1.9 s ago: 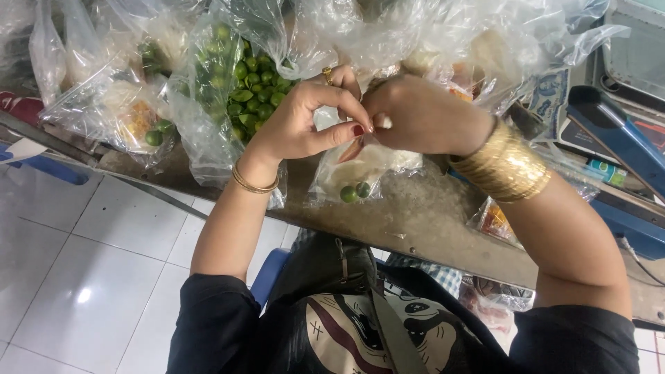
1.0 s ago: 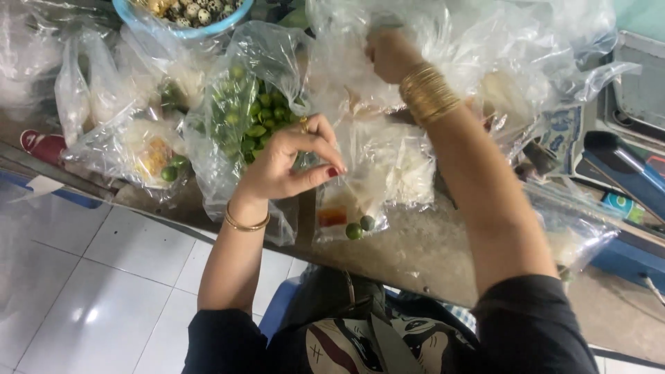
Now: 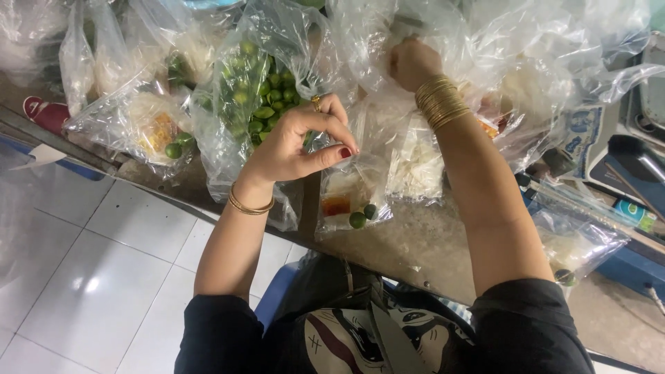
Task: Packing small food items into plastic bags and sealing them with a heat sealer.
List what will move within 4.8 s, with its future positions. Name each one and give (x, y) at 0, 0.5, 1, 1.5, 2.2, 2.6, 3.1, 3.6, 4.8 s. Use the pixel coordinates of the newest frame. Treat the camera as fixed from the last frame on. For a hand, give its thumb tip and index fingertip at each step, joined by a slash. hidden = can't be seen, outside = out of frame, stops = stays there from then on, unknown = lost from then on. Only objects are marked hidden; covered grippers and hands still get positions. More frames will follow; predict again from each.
clear zip bag with rice paper, limes and seasoning: (353, 187) (351, 188) (359, 193) (391, 212) (401, 196) (392, 179) (393, 177) (405, 180) (558, 282)
clear zip bag with rice paper, limes and seasoning: (569, 245) (569, 245) (569, 245) (569, 245) (569, 245) (569, 245) (569, 245) (569, 245) (598, 244)
small red sauce packet: (336, 206) (335, 207) (341, 211) (370, 224) (378, 218) (367, 196) (369, 196) (382, 200) (521, 274)
small yellow seasoning packet: hidden (398, 58) (414, 44) (409, 113) (403, 213) (395, 196) (398, 195) (412, 201) (554, 288)
left hand: (346, 155)/(355, 154) (344, 154)/(350, 154) (358, 155)/(363, 157) (407, 178)/(413, 180) (393, 160)/(390, 155) (378, 166)/(364, 116) (359, 138)/(357, 131) (363, 141)/(359, 138) (560, 224)/(577, 202)
right hand: (396, 68)/(391, 72) (400, 63)/(395, 69) (446, 29)/(441, 30) (406, 152)/(410, 165) (423, 164)/(436, 124) (427, 152)/(424, 148) (445, 142)/(444, 139) (448, 152)/(447, 142) (655, 299)/(647, 295)

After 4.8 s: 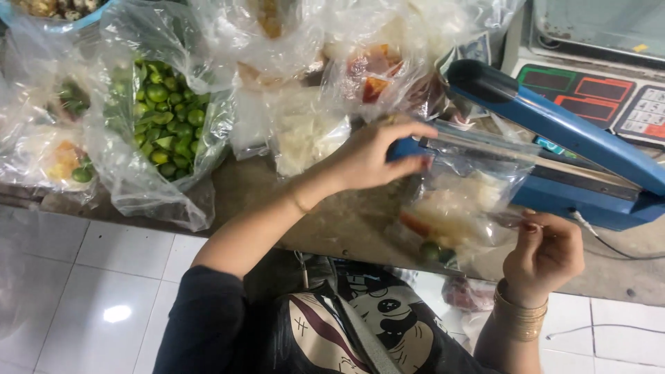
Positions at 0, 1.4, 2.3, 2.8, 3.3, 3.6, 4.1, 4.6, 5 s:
clear zip bag with rice paper, limes and seasoning: (452, 223) (447, 216) (467, 191) (473, 183) (473, 184) (463, 184) (446, 186) stops
clear zip bag with rice paper, limes and seasoning: (476, 177) (206, 157) stops
small red sauce packet: (418, 223) (416, 221) (431, 200) (438, 196) stops
small yellow seasoning packet: (449, 231) (441, 228) (459, 200) (469, 197) (471, 197) (465, 197) (451, 192) stops
blue heat sealer: (561, 140) (561, 140) (561, 140) (561, 140) (561, 140) (564, 149) (555, 163) (546, 161) (552, 158)
left hand: (425, 165)/(437, 139) (155, 118)/(156, 111) (448, 125)/(447, 129) (446, 116)/(448, 130) (451, 119)/(456, 126) (449, 119)/(451, 118) (449, 100)/(462, 101) (422, 118)/(440, 125) (418, 130)/(443, 121)
right hand: (536, 221)/(532, 219) (531, 206)/(529, 207) (550, 159)/(539, 150) (546, 143)/(542, 144) (560, 151)/(567, 124) (494, 128)/(517, 93) (487, 143)/(487, 110) (482, 148)/(481, 114) (482, 147)/(477, 116)

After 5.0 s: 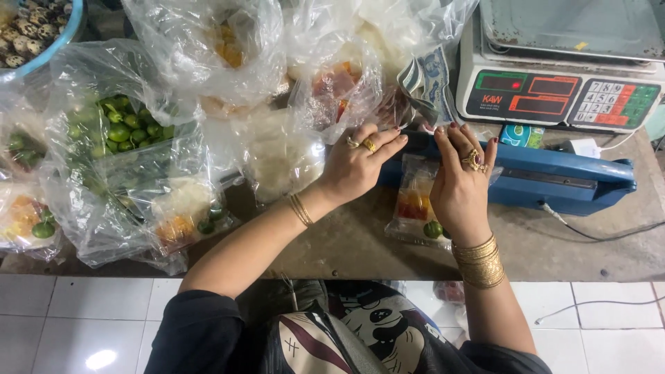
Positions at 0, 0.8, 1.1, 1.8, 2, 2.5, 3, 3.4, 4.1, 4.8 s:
clear zip bag with rice paper, limes and seasoning: (175, 197) (175, 197) (175, 197) (175, 197) (175, 197) (175, 197) (175, 197) (177, 200) (274, 202) (214, 255)
blue heat sealer: (509, 168) (499, 170) (494, 178) (426, 160) stops
clear packet of white rice paper: (281, 154) (281, 154) (281, 154) (281, 154) (281, 154) (288, 165) (301, 214) (356, 169) (374, 158) (357, 163)
left hand: (384, 148)/(406, 137) (374, 154)/(401, 135) (377, 153)/(404, 133) (228, 166)/(226, 172) (257, 153)/(259, 148) (269, 146)/(267, 142) (258, 196)/(266, 190) (151, 164)/(144, 152) (259, 156)/(259, 142) (217, 180)/(214, 182)
right hand: (445, 159)/(437, 130) (446, 165)/(434, 134) (448, 169)/(436, 132) (370, 189)/(365, 185) (303, 215)/(325, 220) (305, 214)/(312, 223) (307, 224)/(288, 214) (359, 189)/(350, 165) (366, 148)/(345, 156) (356, 182)/(354, 173)

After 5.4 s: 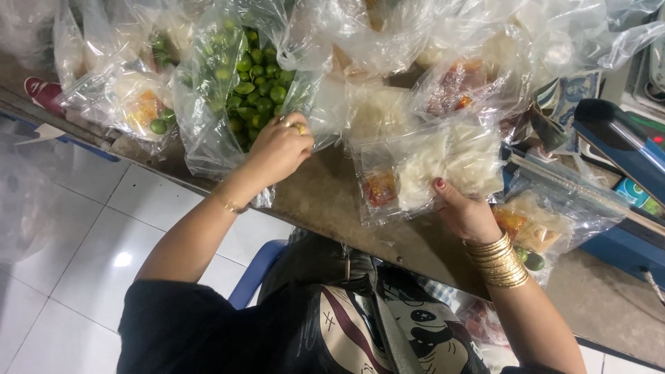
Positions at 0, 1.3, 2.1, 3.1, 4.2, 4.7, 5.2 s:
clear packet of white rice paper: (449, 166) (477, 161) (504, 209) (509, 103) (420, 162) (388, 197) (364, 231)
clear plastic zip bag: (320, 112) (327, 159) (322, 197) (343, 233) (341, 259) (346, 251) (351, 248)
left hand: (310, 156)/(304, 156) (306, 143)/(321, 142) (363, 148)/(359, 123) (373, 196)/(382, 200) (334, 215)/(336, 210) (336, 189)/(337, 187) (343, 194)/(344, 192)
right hand: (441, 180)/(438, 163) (461, 164)/(437, 149) (474, 222)/(460, 176) (472, 133)/(443, 121) (422, 200)/(415, 193) (442, 185)/(432, 146) (408, 214)/(396, 204)

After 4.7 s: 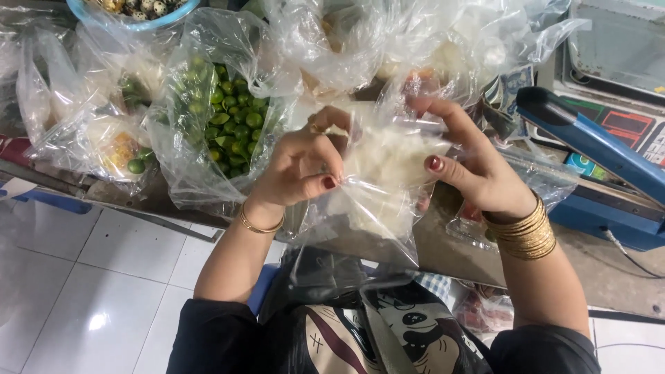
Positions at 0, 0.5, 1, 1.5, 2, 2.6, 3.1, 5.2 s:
clear packet of white rice paper: (387, 177) (372, 207) (370, 216) (334, 196) (336, 201) (324, 192) (316, 184) (335, 198)
clear plastic zip bag: (355, 234) (362, 227) (350, 212) (316, 187) (323, 201) (313, 192) (309, 184) (326, 199)
left hand: (337, 180)/(337, 180) (346, 181)/(347, 178) (328, 205)/(339, 198) (335, 130)/(335, 129) (345, 162)/(349, 145) (340, 157)/(344, 146) (337, 151)/(341, 152) (353, 162)/(349, 161)
right hand: (428, 165)/(414, 132) (404, 192)/(391, 187) (413, 249)/(414, 230) (303, 108)/(302, 113) (197, 91)/(177, 100) (206, 90)/(206, 87) (266, 85)/(247, 80) unknown

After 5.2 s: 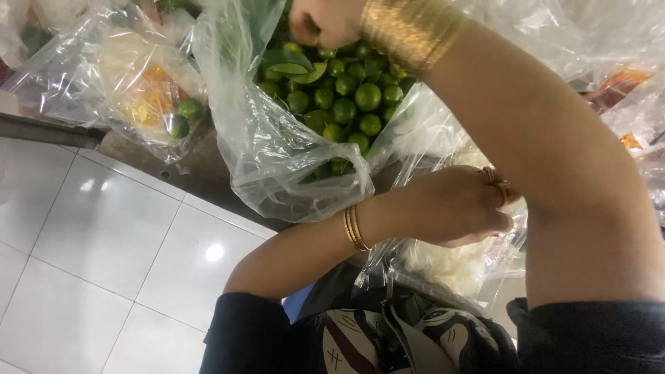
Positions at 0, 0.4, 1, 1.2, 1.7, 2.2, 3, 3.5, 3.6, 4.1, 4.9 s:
clear packet of white rice paper: (452, 265) (450, 262) (456, 263) (450, 264) (450, 262) (447, 266) outside outside outside outside outside
clear plastic zip bag: (436, 260) (437, 257) (442, 258) (440, 258) (439, 256) (436, 260) (532, 362) outside outside outside outside
pair of small green limes: hidden hidden hidden hidden hidden (372, 45) outside outside outside outside outside
left hand: (495, 225)/(487, 220) (491, 222)/(485, 219) (495, 227)/(484, 223) (497, 225)/(487, 224) (491, 218)/(493, 220) (493, 227)/(487, 222) (581, 321)/(590, 317) outside outside (621, 338)/(624, 331) outside

